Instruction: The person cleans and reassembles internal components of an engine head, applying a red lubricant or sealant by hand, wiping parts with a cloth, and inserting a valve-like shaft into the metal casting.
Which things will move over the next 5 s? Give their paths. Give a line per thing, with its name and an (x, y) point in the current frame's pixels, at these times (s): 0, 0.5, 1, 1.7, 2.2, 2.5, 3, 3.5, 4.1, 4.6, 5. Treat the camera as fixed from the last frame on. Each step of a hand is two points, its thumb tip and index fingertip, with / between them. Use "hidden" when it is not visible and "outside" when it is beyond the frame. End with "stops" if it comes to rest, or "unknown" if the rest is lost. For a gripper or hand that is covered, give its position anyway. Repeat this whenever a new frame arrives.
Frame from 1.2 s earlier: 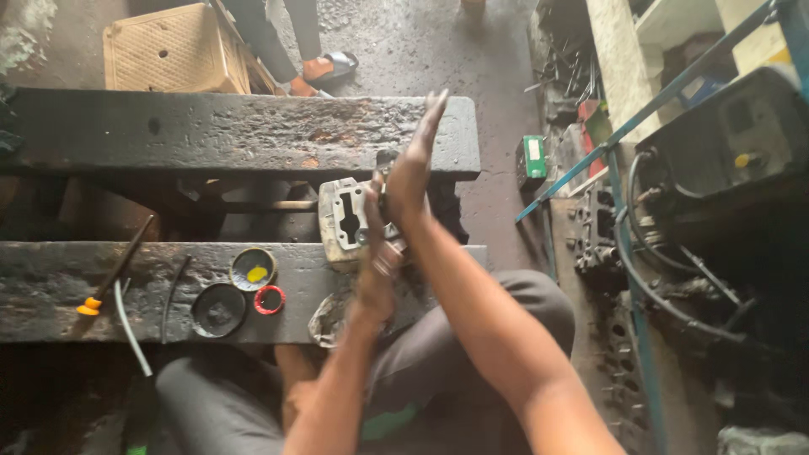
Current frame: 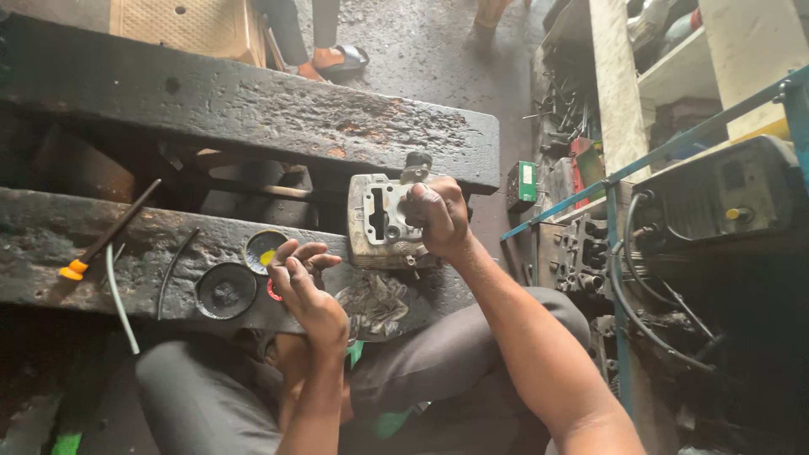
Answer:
engine valve with thin lapping stick: (410, 209) (408, 207) (415, 206) hidden hidden hidden (421, 215) (444, 206) (420, 209) (420, 211) (415, 214)
left hand: (288, 262)/(294, 242) (296, 261)/(307, 242) (314, 259)/(328, 241) (389, 162)/(397, 117) (400, 166)/(412, 127) (383, 157)/(419, 123) (396, 184)/(413, 149) (444, 254)/(421, 190) (463, 312)/(418, 241) (293, 308)/(250, 275) (307, 295)/(266, 267)
right hand: (419, 189)/(425, 221) (422, 197)/(423, 224) (434, 176)/(443, 208) (439, 180)/(428, 154) (442, 194)/(447, 167) (433, 193)/(433, 163) (449, 175)/(445, 151) (484, 135)/(500, 113) (492, 126)/(493, 103) (443, 216)/(427, 193) (429, 208)/(447, 181)

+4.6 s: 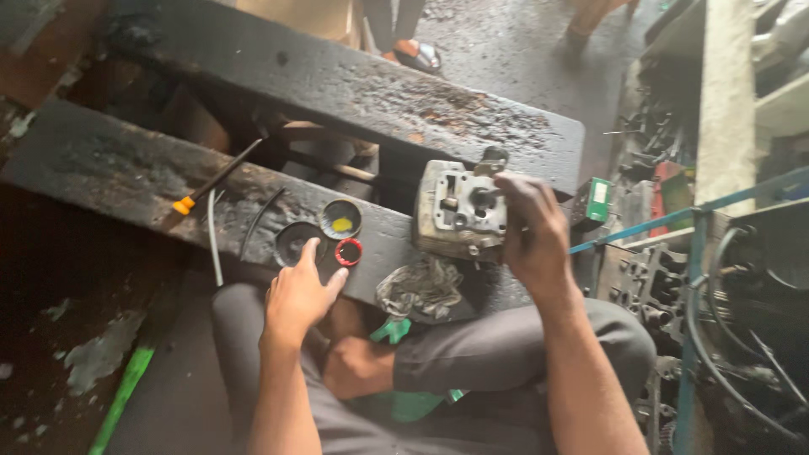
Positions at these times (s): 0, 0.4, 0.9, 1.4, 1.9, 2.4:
left hand: (345, 273)/(311, 236) (361, 263)/(326, 231) (364, 263)/(329, 230) (367, 265)/(331, 236) (439, 252)/(438, 199) (464, 224)/(467, 186)
right hand: (513, 204)/(503, 177) (497, 195)/(522, 170) (483, 201)/(498, 180) (486, 201)/(497, 180) (496, 199)/(511, 177) (502, 199)/(511, 189)

